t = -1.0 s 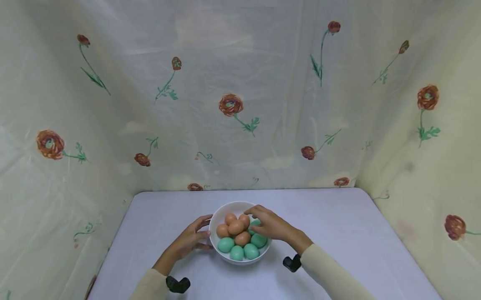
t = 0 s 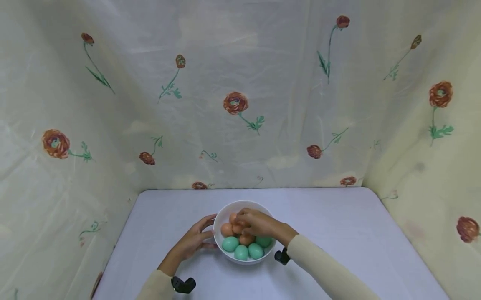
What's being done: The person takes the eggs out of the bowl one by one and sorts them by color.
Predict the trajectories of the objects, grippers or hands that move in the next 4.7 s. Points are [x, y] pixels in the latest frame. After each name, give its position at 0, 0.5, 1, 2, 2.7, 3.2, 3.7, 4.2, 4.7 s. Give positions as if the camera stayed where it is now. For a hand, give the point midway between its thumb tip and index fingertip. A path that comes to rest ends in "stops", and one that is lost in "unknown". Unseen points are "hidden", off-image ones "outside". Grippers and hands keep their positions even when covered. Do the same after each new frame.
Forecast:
brown egg: [239, 227] [239, 226] [239, 226] [287, 206] [306, 221] [306, 224] [305, 225] [305, 224] [299, 228]

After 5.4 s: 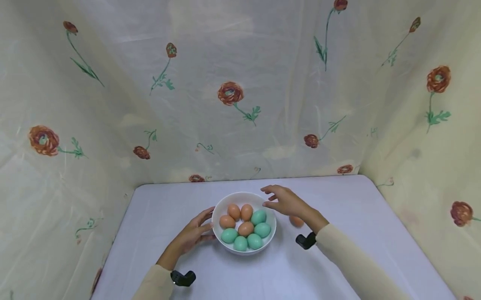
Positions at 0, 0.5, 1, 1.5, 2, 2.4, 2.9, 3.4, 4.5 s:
brown egg: [227, 222] [227, 222] [226, 222] [225, 222] [226, 223] [227, 223] [226, 223] [229, 219] [286, 197]
right hand: [269, 195] [240, 208] [234, 214] [230, 219] [230, 219] [232, 220] [230, 219] [234, 213] [287, 190]

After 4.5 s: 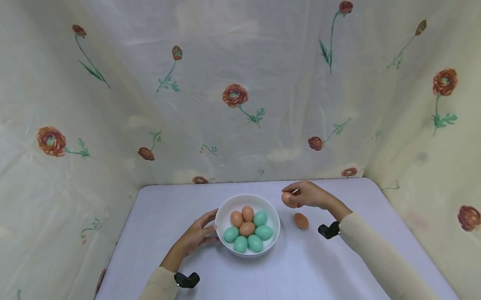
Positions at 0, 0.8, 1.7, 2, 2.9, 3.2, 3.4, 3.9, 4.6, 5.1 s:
brown egg: [289, 199] [311, 212] [314, 218] stops
right hand: [291, 192] [311, 204] [312, 208] [312, 207] [296, 192] [279, 192] [268, 195] [250, 205] [238, 212] [238, 215]

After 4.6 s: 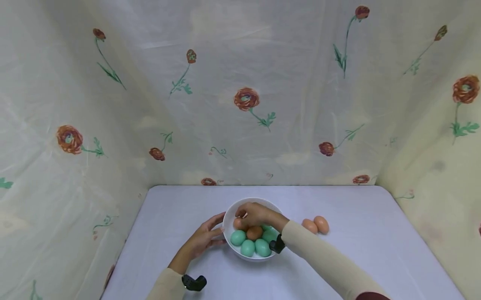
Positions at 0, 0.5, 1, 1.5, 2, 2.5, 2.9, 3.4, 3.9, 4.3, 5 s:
brown egg: [240, 223] [239, 223] [240, 221] [254, 212] [288, 204] [321, 211] [334, 219] [335, 225] stops
right hand: [246, 216] [246, 218] [247, 216] [259, 206] [291, 198] [323, 204] [335, 211] [336, 216] [336, 216] [338, 209] [300, 190]

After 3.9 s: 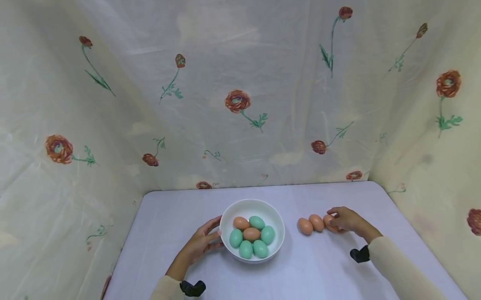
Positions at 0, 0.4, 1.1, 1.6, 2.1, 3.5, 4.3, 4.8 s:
brown egg: [241, 223] [241, 223] [241, 223] [241, 223] [241, 223] [239, 220] [285, 203] [333, 210]
right hand: [332, 213] [333, 206] [294, 189] [262, 197] [251, 212] [245, 215] [288, 196] [333, 203]

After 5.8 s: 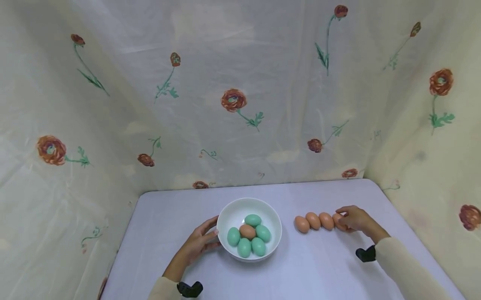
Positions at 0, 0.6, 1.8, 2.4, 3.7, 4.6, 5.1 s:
brown egg: [247, 231] [247, 231] [247, 231] [245, 230] [247, 226] [321, 206] [353, 214]
right hand: [340, 211] [337, 202] [262, 211] [248, 223] [253, 220] [321, 199] [350, 208]

